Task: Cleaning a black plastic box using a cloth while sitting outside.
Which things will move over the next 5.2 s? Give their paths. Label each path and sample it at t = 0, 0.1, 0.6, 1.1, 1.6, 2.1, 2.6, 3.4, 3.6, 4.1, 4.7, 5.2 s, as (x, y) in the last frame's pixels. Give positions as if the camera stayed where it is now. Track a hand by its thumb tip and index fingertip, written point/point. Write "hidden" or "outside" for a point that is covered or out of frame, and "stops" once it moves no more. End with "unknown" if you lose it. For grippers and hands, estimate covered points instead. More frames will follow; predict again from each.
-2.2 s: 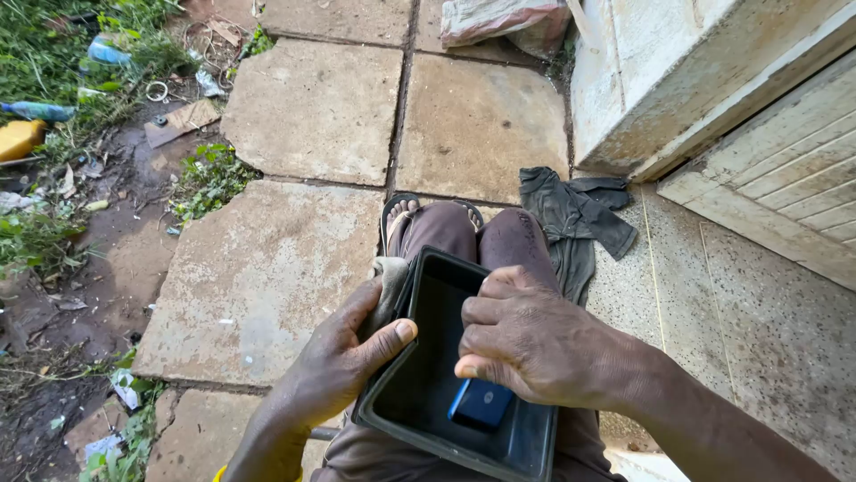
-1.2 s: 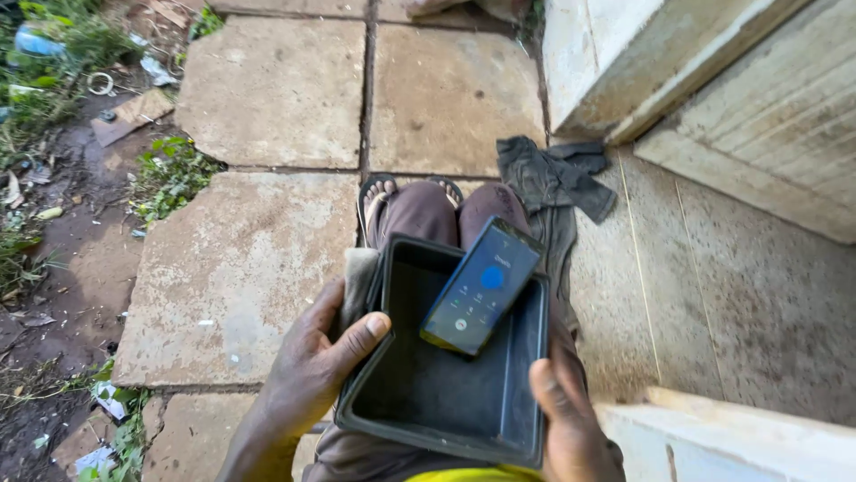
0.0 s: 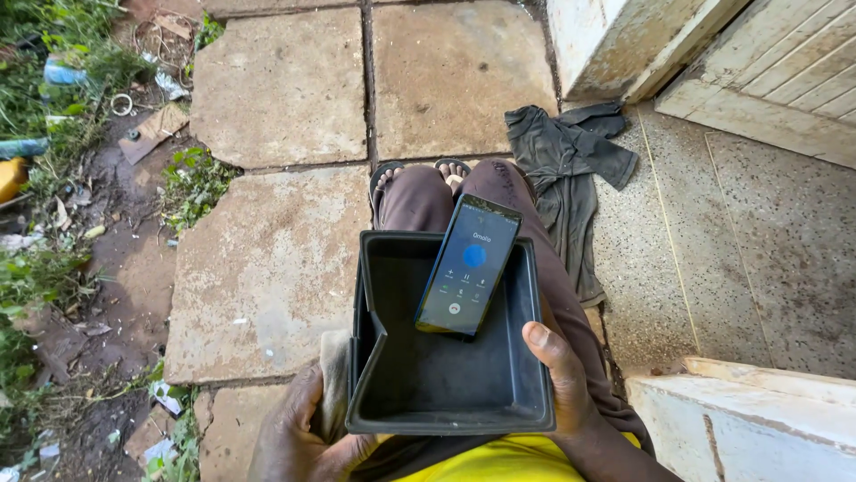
black plastic box: (449, 332) (445, 330) (465, 304) (467, 292) (468, 297) (469, 303) (460, 301) (457, 299) (445, 305) (465, 309) (465, 297) (458, 294)
small beige cloth: (333, 375) (330, 380) (339, 382) (323, 404) (330, 394) (327, 406) (313, 393) (326, 378) (320, 338) (337, 290) (283, 349) (305, 360)
blue smartphone: (468, 266) (464, 264) (480, 244) (479, 234) (473, 245) (474, 249) (472, 245) (467, 240) (453, 250) (478, 266) (470, 257) (466, 254)
left hand: (392, 422)/(359, 352) (385, 418)/(361, 358) (384, 406)/(352, 373) (353, 424)/(326, 390) (350, 428)/(335, 383) (325, 434)/(333, 423) (326, 414)/(311, 407) (333, 387)/(320, 400) (326, 350)/(323, 359) (341, 298)/(340, 298) (257, 322)/(270, 303) (296, 330)/(297, 316)
right hand: (538, 326)/(492, 307) (535, 324)/(492, 303) (536, 298)/(506, 264) (538, 290)/(508, 259) (535, 298)/(500, 269) (536, 301)/(506, 270) (530, 301)/(502, 269) (513, 298)/(506, 246) (506, 301)/(489, 250) (536, 302)/(519, 284) (516, 285)/(499, 255) (523, 282)/(493, 253)

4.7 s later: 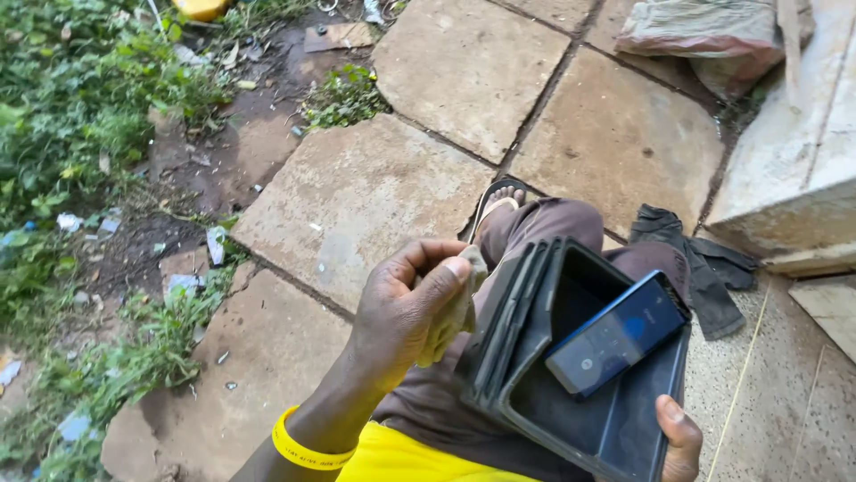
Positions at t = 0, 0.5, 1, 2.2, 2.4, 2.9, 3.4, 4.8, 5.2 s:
black plastic box: (586, 364) (585, 358) (575, 363) (572, 361) stops
small beige cloth: (457, 301) (461, 321) (463, 350) (442, 325) (440, 323) (417, 323) (444, 343) (470, 307) (513, 271)
left hand: (459, 266)/(469, 256) (477, 294)/(474, 281) (461, 389)/(469, 373) (413, 318)/(415, 302) (402, 304)/(409, 295) (392, 317)/(393, 283) (414, 328)/(434, 316) (454, 334)/(449, 308) (500, 306)/(499, 239)
right hand: (662, 395)/(638, 352) (677, 399)/(640, 347) (672, 398)/(636, 347) (678, 405)/(634, 356) (678, 404)/(631, 360) (672, 404)/(623, 364) (674, 403)/(629, 361) stops

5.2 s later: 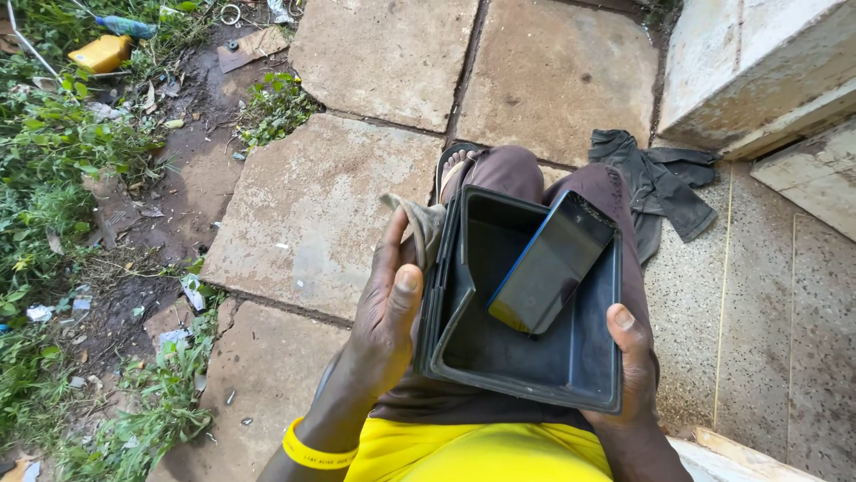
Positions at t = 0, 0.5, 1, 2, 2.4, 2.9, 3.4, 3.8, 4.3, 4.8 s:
small beige cloth: (420, 234) (412, 282) (405, 322) (383, 358) (402, 325) (414, 331) (411, 294) (415, 269) (416, 249) (387, 283)
left hand: (407, 273)/(405, 208) (394, 340)/(391, 264) (392, 385)/(385, 303) (351, 375)/(355, 335) (413, 361)/(413, 347) (425, 357)/(421, 321) (425, 305)/(416, 276) (430, 279)/(420, 246) (432, 264)/(414, 239) (412, 303)/(401, 322)
right hand: (621, 312)/(582, 281) (622, 315)/(581, 287) (623, 312)/(578, 282) (627, 311)/(588, 276) (626, 311)/(586, 271) (625, 308)/(586, 269) (611, 308)/(601, 253) (606, 307)/(598, 249) (613, 307)/(597, 259) (620, 314)/(587, 278)

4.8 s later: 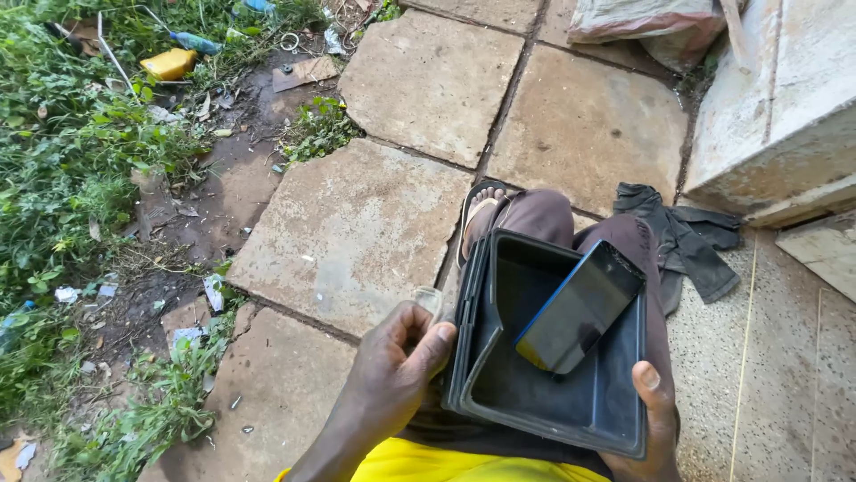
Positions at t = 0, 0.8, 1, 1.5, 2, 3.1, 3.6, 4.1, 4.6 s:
black plastic box: (548, 341) (550, 348) (553, 353) (550, 357) (550, 369) (552, 347) (546, 340) (547, 337) (546, 325)
small beige cloth: (427, 307) (471, 249) (487, 243) (451, 252) (418, 329) (381, 380) (373, 394) (411, 380) (417, 347)
blue smartphone: (580, 308) (583, 315) (586, 320) (580, 317) (575, 328) (582, 315) (576, 309) (571, 307) (572, 301)
left hand: (448, 328)/(436, 346) (478, 250)/(473, 250) (487, 249)/(487, 241) (458, 297)/(465, 263) (440, 377)/(444, 350) (368, 386)/(384, 384) (355, 375)/(366, 371) (401, 418)/(421, 419) (412, 383)/(410, 391)
right hand: (645, 365)/(612, 327) (640, 372)/(615, 344) (645, 377)/(607, 355) (647, 371)/(613, 330) (633, 376)/(608, 327) (636, 369)/(604, 317) (635, 362)/(592, 307) (622, 358)/(589, 302) (619, 353)/(591, 302)

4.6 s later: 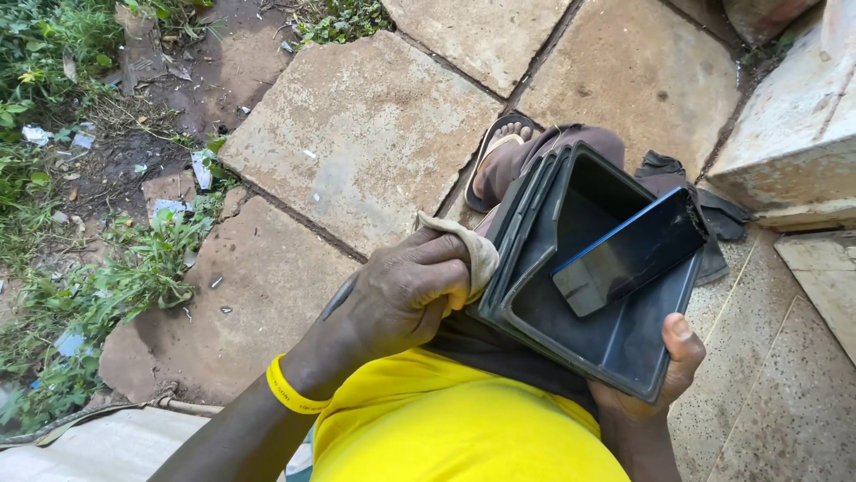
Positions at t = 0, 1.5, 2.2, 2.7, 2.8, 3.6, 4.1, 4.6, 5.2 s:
black plastic box: (591, 270) (585, 278) (578, 289) (587, 287) (591, 291) (569, 292) (564, 294) (580, 288) (569, 288)
small beige cloth: (468, 254) (500, 181) (491, 190) (486, 242) (492, 249) (507, 175) (508, 164) (423, 197) (542, 187)
blue smartphone: (630, 252) (625, 249) (619, 258) (626, 259) (630, 261) (613, 264) (604, 263) (624, 264) (611, 268)
left hand: (450, 290)/(452, 297) (507, 169)/(504, 157) (497, 180)/(522, 181) (494, 280)/(497, 208) (498, 294)/(500, 215) (496, 168)/(493, 214) (501, 148)/(508, 182) (355, 177)/(403, 158) (545, 175)/(570, 150)
right hand: (676, 314)/(643, 259) (679, 310)/(651, 260) (678, 312)/(656, 267) (681, 317)/(652, 268) (684, 321)/(654, 267) (670, 332)/(633, 285) (669, 329)/(633, 291) (681, 329)/(641, 281) (667, 329)/(629, 299)

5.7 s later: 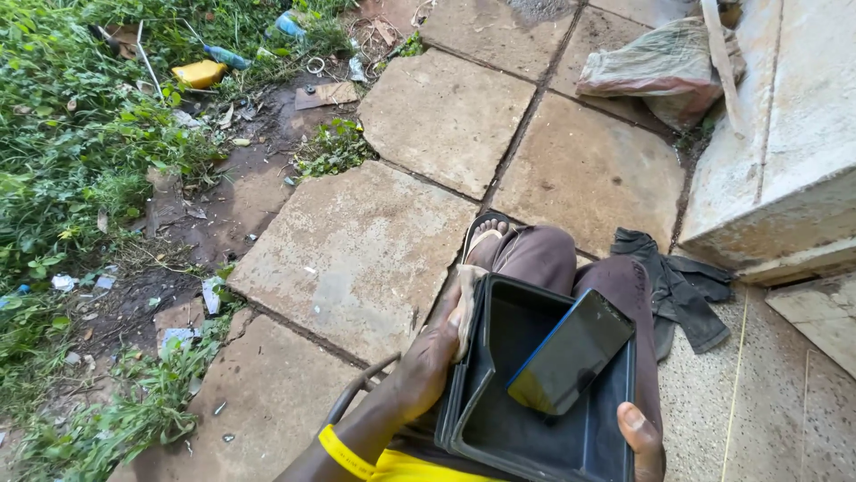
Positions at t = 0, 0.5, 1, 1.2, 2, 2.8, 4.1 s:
black plastic box: (538, 380) (522, 371) (534, 367) (538, 371) (530, 371) (541, 375) (561, 374)
small beige cloth: (464, 305) (412, 332) (449, 314) (467, 303) (460, 304) (457, 307) (478, 301)
blue smartphone: (571, 351) (557, 341) (568, 337) (571, 340) (570, 347) (579, 350) (586, 347)
left hand: (454, 318)/(461, 282) (410, 342)/(420, 325) (503, 363)/(453, 314) (513, 358)/(458, 310) (478, 342)/(472, 323) (469, 339)/(483, 322) (506, 327)/(480, 326)
right hand: (630, 393)/(596, 352) (617, 402)/(577, 367) (623, 404)/(582, 361) (623, 407)/(582, 362) (613, 413)/(614, 353) (633, 419)/(620, 348) (644, 399)/(617, 363)

